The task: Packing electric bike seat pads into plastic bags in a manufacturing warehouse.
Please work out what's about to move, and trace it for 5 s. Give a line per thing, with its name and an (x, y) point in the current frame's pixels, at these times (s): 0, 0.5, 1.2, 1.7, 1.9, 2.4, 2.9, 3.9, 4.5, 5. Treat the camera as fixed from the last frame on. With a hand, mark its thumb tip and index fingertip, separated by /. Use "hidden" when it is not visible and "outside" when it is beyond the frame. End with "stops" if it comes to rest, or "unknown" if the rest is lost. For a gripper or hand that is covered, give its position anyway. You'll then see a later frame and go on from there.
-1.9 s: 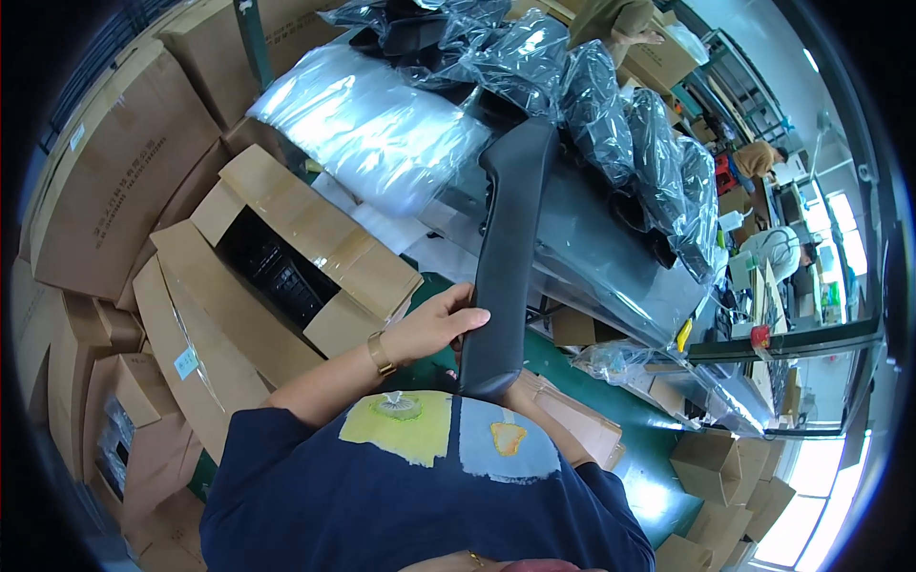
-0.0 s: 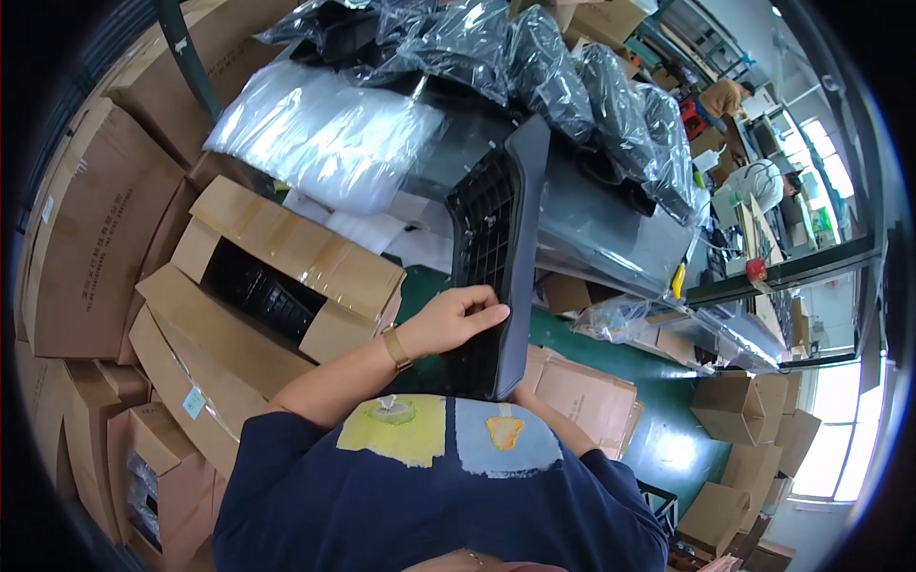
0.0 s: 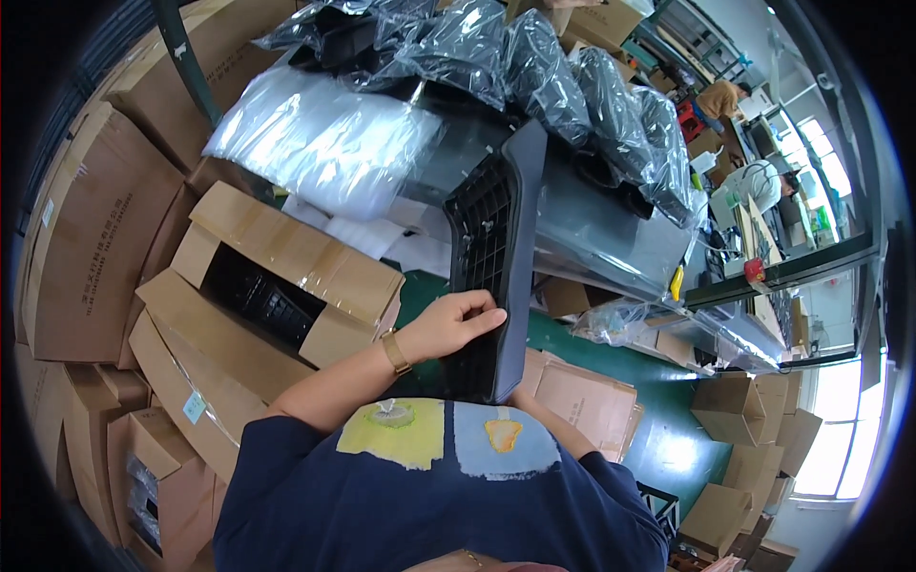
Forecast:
black bike seat pad: (497, 260) (496, 252) (492, 258) (490, 257) (490, 255) (492, 254) (491, 251) (454, 235) (491, 270) (493, 283)
left hand: (503, 316)/(491, 324) (505, 314)/(479, 318) (475, 279)/(484, 291) (487, 284)/(482, 295) (490, 283)/(482, 295) (497, 293)/(482, 298) (490, 265)/(476, 288) (427, 261)/(441, 259) (494, 303)/(489, 301) (434, 252)/(460, 272)

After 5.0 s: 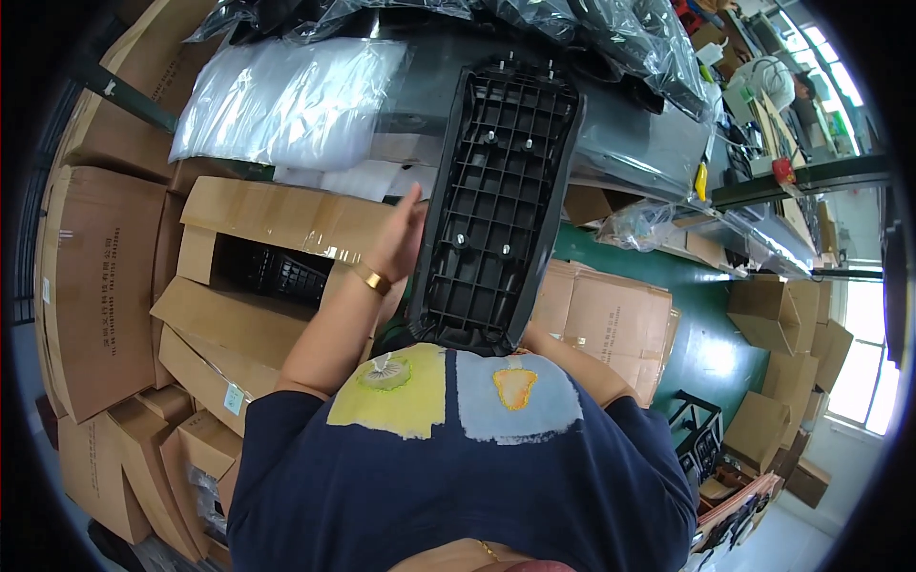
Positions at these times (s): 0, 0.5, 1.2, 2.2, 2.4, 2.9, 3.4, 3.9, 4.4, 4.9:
black bike seat pad: (495, 204) (521, 210) (526, 208) (536, 200) (542, 197) (568, 199) (598, 185) (613, 173) (587, 162) (536, 147)
left hand: (420, 185)/(456, 199) (468, 217)/(502, 238) (490, 256)/(498, 238) (498, 299)/(481, 239) (505, 304)/(486, 252) (544, 205)/(520, 167) (612, 164)/(618, 140) (565, 59)/(554, 64) (510, 67)/(528, 83) (378, 105)/(365, 106)
right hand: (514, 264)/(474, 274) (563, 274)/(516, 271) (546, 282)/(527, 276) (565, 251)/(536, 250) (567, 223)/(548, 222) (582, 263)/(567, 252) (590, 282)/(568, 278) (578, 275)/(560, 279) (578, 246)/(566, 261) (605, 191)/(595, 196)

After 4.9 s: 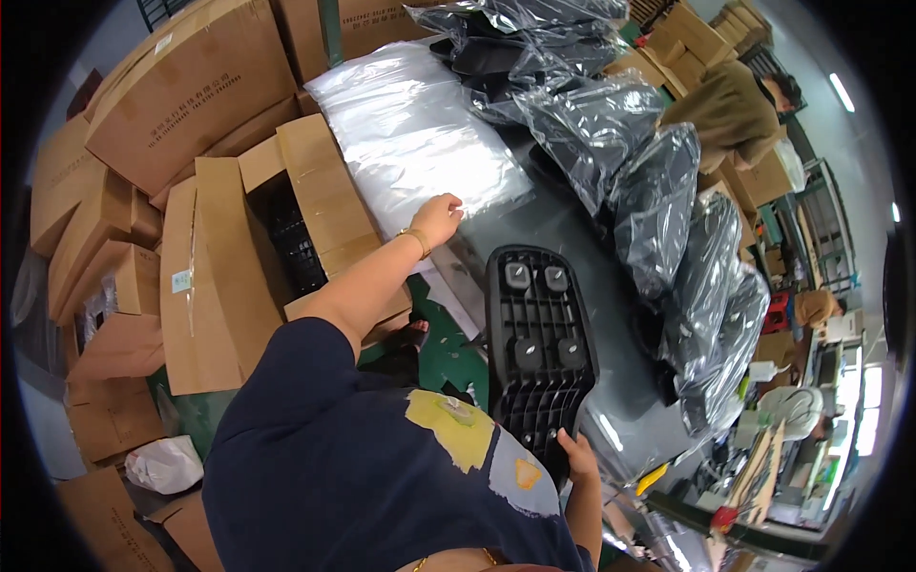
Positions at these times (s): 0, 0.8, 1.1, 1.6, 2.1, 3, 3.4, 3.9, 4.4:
black bike seat pad: (541, 357) (535, 303) (552, 278) (527, 229) (527, 229) (543, 274) (481, 202) (516, 238) (494, 239)
clear plastic bag: (422, 143) (419, 132) (420, 126) (410, 130) (416, 124) (424, 137) (410, 99) (440, 145) (463, 123)
left hand: (465, 216)/(458, 206) (451, 151)/(442, 171) (427, 143)/(435, 151) (442, 176)/(451, 182) (385, 199)/(376, 192) (481, 230)/(460, 228) (400, 152)/(392, 158) (390, 172)/(388, 165) (445, 154)/(446, 147)
right hand: (560, 432)/(551, 427) (591, 357)/(589, 354) (607, 309)/(612, 293) (473, 189)/(481, 188) (508, 114)/(510, 125) (516, 188)/(518, 192) (494, 130)/(496, 140) (547, 301)/(555, 296) (541, 362)/(543, 333)

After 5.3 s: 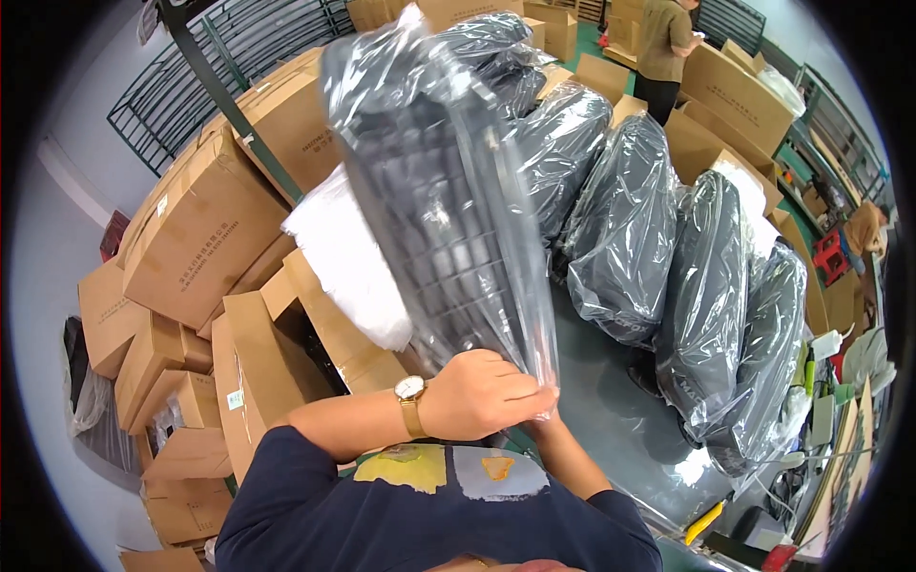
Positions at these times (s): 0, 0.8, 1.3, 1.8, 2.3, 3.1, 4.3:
black bike seat pad: (444, 229) (521, 169) stops
clear plastic bag: (437, 200) (527, 155) stops
black bike seat pad: hidden (314, 362) (314, 362) (338, 368) (334, 364) (271, 402) (429, 420)
left hand: (531, 408)/(549, 395) (357, 420)/(362, 418) (355, 409)/(359, 407) (368, 385)/(363, 387) (352, 371)/(347, 374) (271, 418)/(282, 412) (310, 362)/(347, 352)
right hand: (506, 372)/(526, 330) (565, 200)/(576, 201) (435, 320)/(438, 311) (464, 330)/(462, 328) (457, 331)/(455, 328) (374, 358)/(378, 354) (526, 436)/(524, 418)

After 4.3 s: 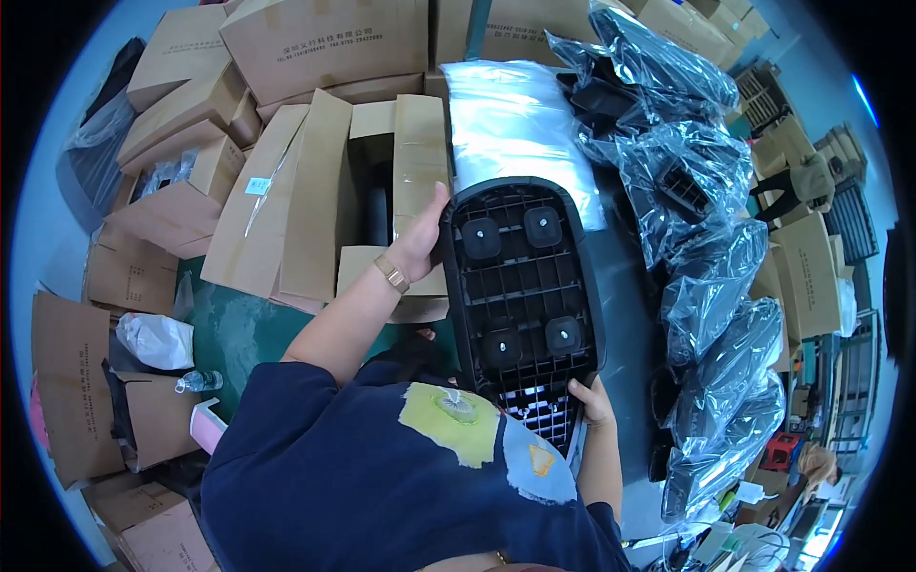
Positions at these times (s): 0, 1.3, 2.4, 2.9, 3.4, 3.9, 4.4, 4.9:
black bike seat pad: (524, 315) (579, 287) (592, 243) (583, 283) (585, 295) (574, 324) stops
left hand: (447, 189)/(478, 207) (538, 195)/(529, 193) (536, 143)/(577, 176) (573, 183)/(581, 202) (563, 255)/(585, 217) (548, 305)/(587, 276) (543, 298)/(585, 284) (578, 300)/(584, 283)
right hand: (569, 381)/(566, 366) (612, 362)/(609, 361) (610, 385)/(639, 339) (570, 387)/(594, 353) (564, 386)/(579, 354) (558, 384)/(567, 352) stops

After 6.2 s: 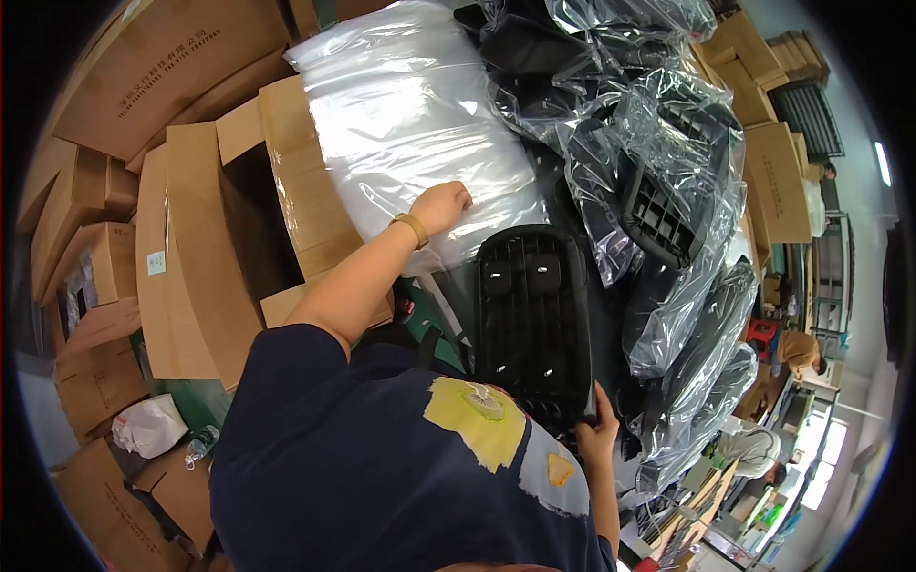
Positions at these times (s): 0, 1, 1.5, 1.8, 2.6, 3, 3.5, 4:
black bike seat pad: (535, 336) (511, 298) (511, 298) (511, 298) (520, 292) (475, 258) (490, 302) (471, 296)
clear plastic bag: (418, 136) (416, 132) (428, 147) (392, 76) (418, 136) (400, 96) (422, 113) (429, 90)
left hand: (466, 199)/(464, 205) (477, 219)/(458, 207) (372, 237)/(357, 238) (211, 98)/(222, 90) (477, 252)/(451, 254) (387, 151)/(376, 170) (391, 193)/(388, 184) (425, 177)/(428, 171)
right hand: (583, 421)/(594, 381) (537, 279)/(572, 229) (546, 183)/(538, 180) (488, 67)/(527, 68) (528, 178)/(533, 189) (509, 156)/(507, 161) (537, 392)/(545, 382) (500, 427)/(501, 405)

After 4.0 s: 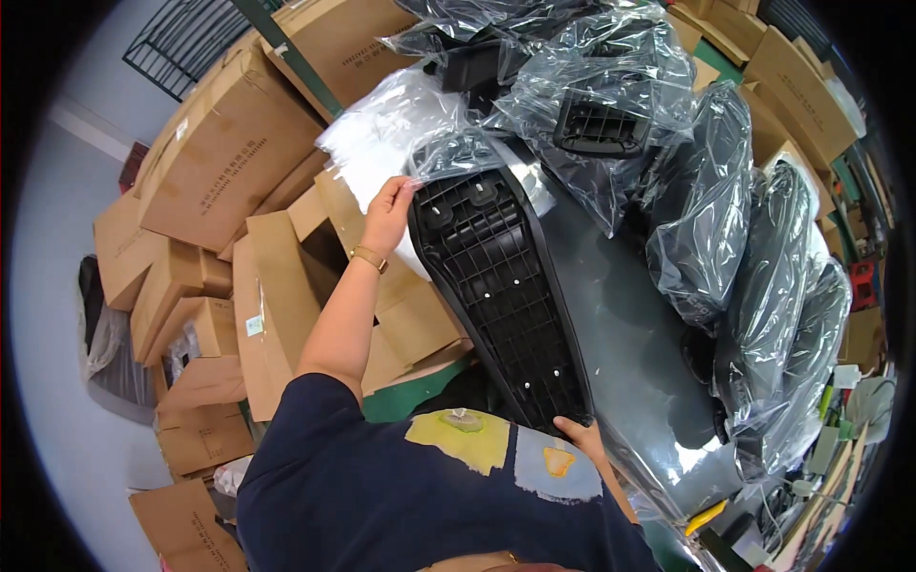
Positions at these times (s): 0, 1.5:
black bike seat pad: (498, 286) (416, 200)
clear plastic bag: (429, 136) (396, 171)
left hand: (413, 188)/(418, 185) (571, 338)/(570, 326)
right hand: (557, 419)/(560, 397) (529, 318)/(528, 306)

